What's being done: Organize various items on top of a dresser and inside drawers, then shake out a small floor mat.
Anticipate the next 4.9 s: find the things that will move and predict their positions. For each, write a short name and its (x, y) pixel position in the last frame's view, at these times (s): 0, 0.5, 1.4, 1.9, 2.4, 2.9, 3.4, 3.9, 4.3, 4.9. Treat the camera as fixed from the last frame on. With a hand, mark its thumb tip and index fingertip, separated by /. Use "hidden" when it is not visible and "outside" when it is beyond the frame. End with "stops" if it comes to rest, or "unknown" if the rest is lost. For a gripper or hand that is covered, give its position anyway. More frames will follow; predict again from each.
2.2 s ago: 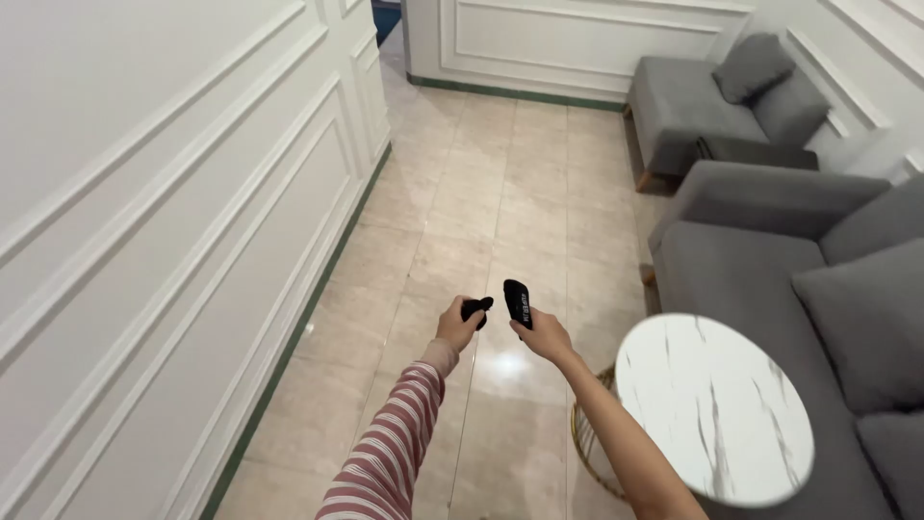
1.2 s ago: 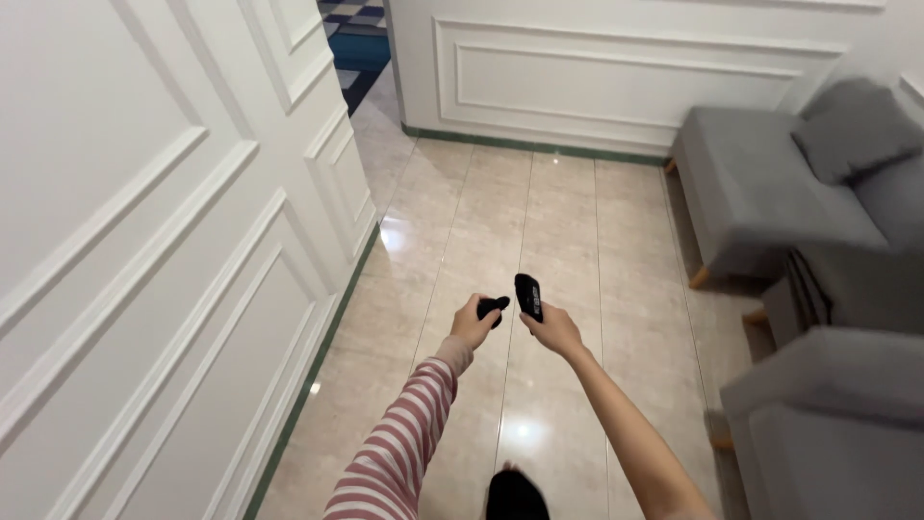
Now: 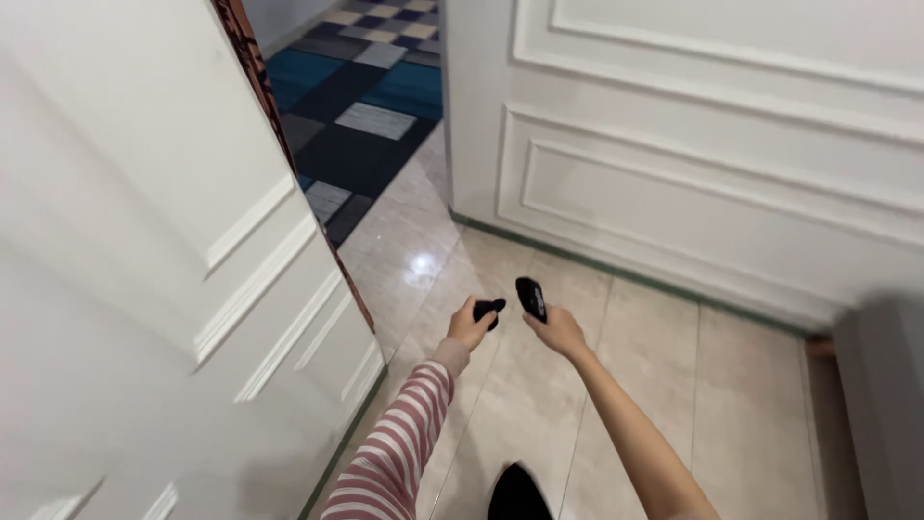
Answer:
black sock with white print: (531, 299) (457, 133) (356, 21) (296, 8) outside outside outside outside outside outside
black sock with white print: (488, 311) (434, 156) (343, 37) (276, 22) outside outside outside outside outside outside
left hand: (497, 313)/(488, 302) (440, 155)/(431, 151) (348, 34)/(339, 36) (281, 24)/(268, 14) outside outside outside outside outside outside
right hand: (524, 314)/(536, 317) (455, 142)/(472, 153) (355, 10)/(370, 33) (291, 1)/(300, 13) outside outside outside outside outside outside

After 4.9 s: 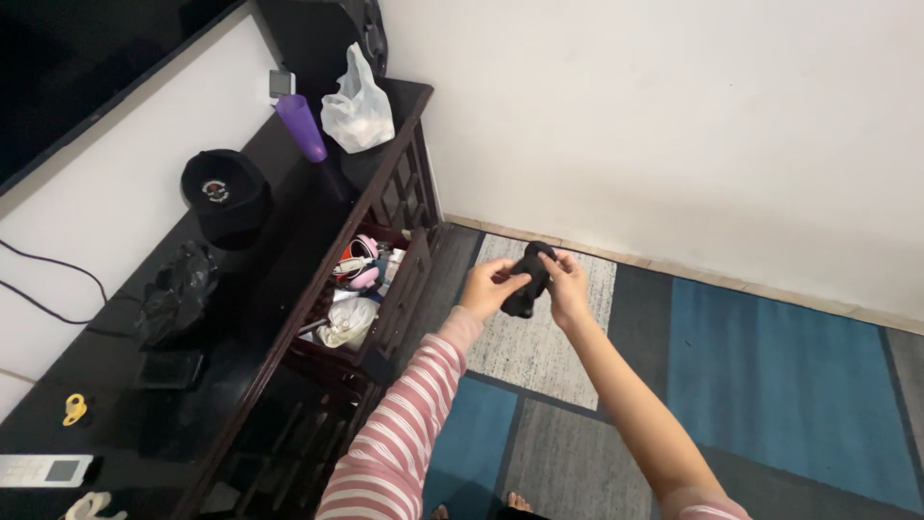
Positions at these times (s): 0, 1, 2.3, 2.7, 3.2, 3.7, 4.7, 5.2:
black sock with white print: (531, 276) (516, 269) (526, 272) (519, 276) (521, 265) (528, 266) (490, 290) (486, 280)
left hand: (526, 277)/(520, 270) (517, 309)/(522, 295) (519, 297)/(528, 280) (516, 279)/(500, 247) (518, 293)/(511, 257) (521, 278)/(519, 271) (463, 265)/(469, 260) (460, 268)/(466, 266)
right hand: (545, 255)/(547, 254) (533, 256)/(525, 259) (536, 257)/(525, 260) (516, 281)/(516, 264) (518, 270)/(531, 239) (528, 277)/(528, 255) (504, 279)/(488, 275) (500, 278)/(486, 274)

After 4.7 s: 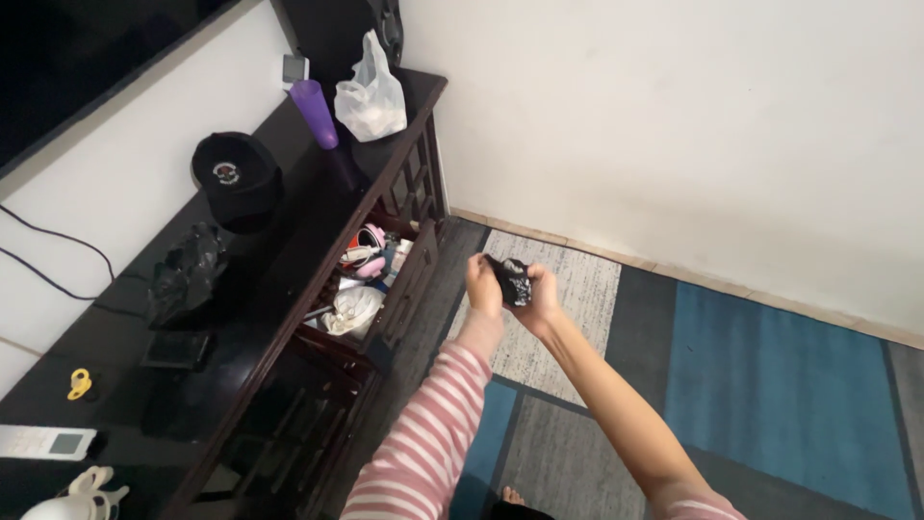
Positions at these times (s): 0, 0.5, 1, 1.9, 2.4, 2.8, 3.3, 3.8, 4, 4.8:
black sock with white print: (513, 282) (510, 273) (457, 314) (366, 314) (375, 337) (374, 336) hidden hidden hidden (95, 476)
black wallet: (176, 350) (176, 350) (176, 350) (176, 350) (176, 350) (176, 350) (176, 350) (158, 356) (169, 359) (311, 300)
left hand: (486, 257)/(492, 252) (482, 259)/(488, 257) (453, 298)/(455, 294) (368, 297)/(368, 301) (365, 335)/(375, 337) (356, 337)/(366, 335) (225, 378)/(227, 379) (160, 413)/(151, 418) (155, 414)/(132, 421) (302, 305)/(293, 310)
right hand: (528, 271)/(512, 267) (525, 270)/(511, 266) (463, 316)/(460, 312) (388, 282)/(382, 296) (389, 275)/(398, 292) (378, 280)/(391, 286) (245, 323)/(247, 328) (165, 369)/(172, 333) (176, 372)/(188, 334) (308, 278)/(307, 277)

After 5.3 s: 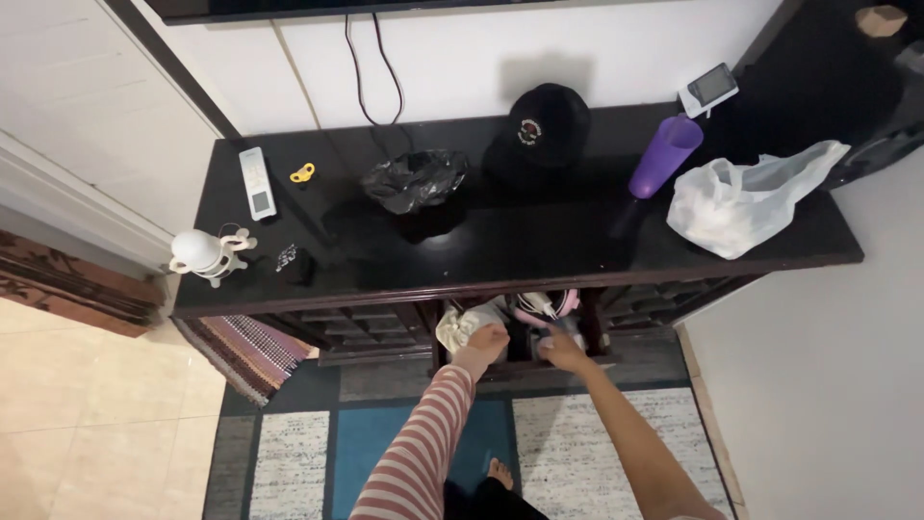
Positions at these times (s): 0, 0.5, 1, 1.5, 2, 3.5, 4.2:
dark wooden drawer: (520, 335) (520, 335) (530, 326) (536, 306) (553, 302) hidden (545, 325)
purple plastic cup: (666, 156) (666, 156) (666, 156) (666, 156) (666, 156) (671, 177) (538, 201)
left hand: (523, 328)/(518, 323) (500, 349)/(499, 348) (486, 366)/(487, 363) (488, 323)/(482, 314) (504, 301)/(493, 288) (680, 203)/(653, 165) (560, 211)/(517, 197)
right hand: (534, 348)/(539, 324) (561, 353)/(558, 351) (576, 324)/(558, 344) (584, 301)/(569, 321) (610, 274)/(575, 289) (681, 195)/(677, 191) (556, 194)/(536, 197)

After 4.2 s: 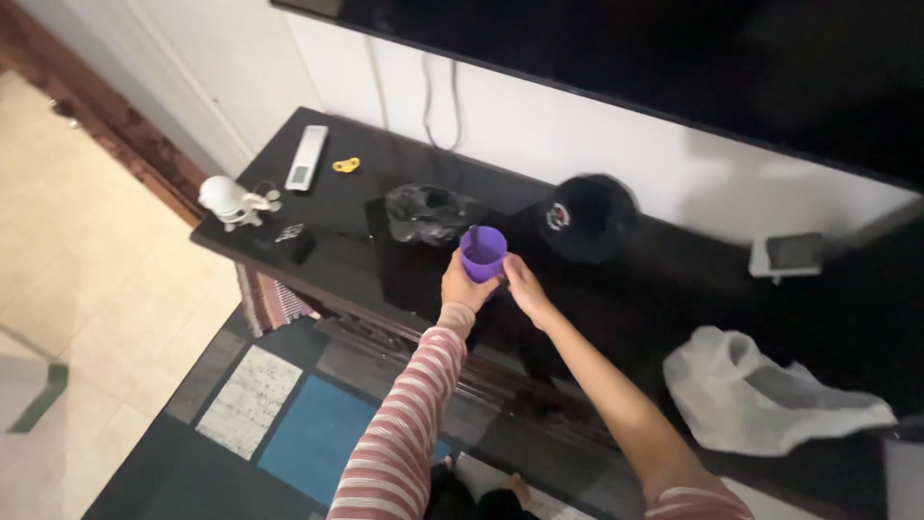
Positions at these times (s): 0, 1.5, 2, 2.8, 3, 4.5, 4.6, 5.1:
purple plastic cup: (484, 254) (425, 223) stops
white plastic bag: (751, 397) (715, 395) (583, 297) (486, 258) (493, 241) stops
white remote control: (306, 157) (306, 157) (306, 157) (306, 157) (306, 157) (293, 116) (298, 116) (314, 73)
left hand: (502, 273)/(471, 241) (695, 414)/(712, 327) (584, 290)/(580, 280) (418, 286)/(387, 269) (345, 279)/(320, 270) (309, 147)/(290, 137) (317, 143)/(303, 142) (333, 113)/(315, 93)
right hand: (508, 255)/(498, 250) (753, 395)/(759, 403) (602, 293)/(602, 280) (438, 279)/(441, 283) (372, 283)/(375, 282) (311, 142)/(320, 143) (313, 139)/(317, 146) (341, 110)/(349, 101)

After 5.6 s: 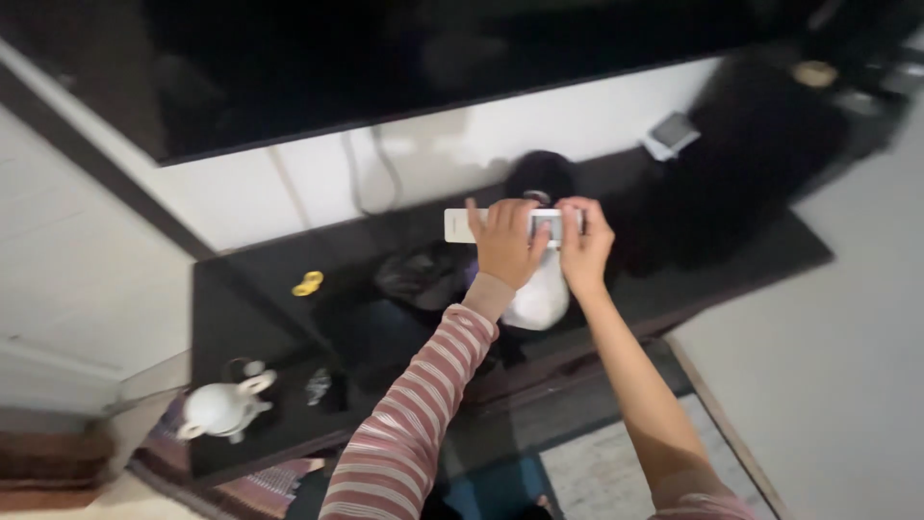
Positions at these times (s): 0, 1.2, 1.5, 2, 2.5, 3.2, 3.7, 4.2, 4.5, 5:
white remote control: (513, 225) (696, 206) (701, 173) (697, 162) (693, 150) stops
black baseball cap: (540, 179) (540, 179) (540, 179) (540, 179) (540, 179) (555, 174) (582, 146) (625, 178) stops
left hand: (542, 224)/(530, 203) (681, 194)/(675, 189) (700, 186)/(697, 183) (698, 176)/(682, 176) (677, 159)/(658, 159) (559, 184)/(544, 180) (565, 143)/(549, 140) (631, 145)/(624, 150) (609, 155)/(593, 154) (590, 172)/(586, 175)
right hand: (563, 206)/(563, 203) (693, 229)/(720, 199) (693, 195)/(702, 182) (699, 177)/(705, 171) (692, 153)/(704, 121) (564, 162)/(562, 170) (610, 121)/(594, 136) (621, 138)/(611, 139) (623, 147)/(608, 155) (641, 116)/(612, 125)

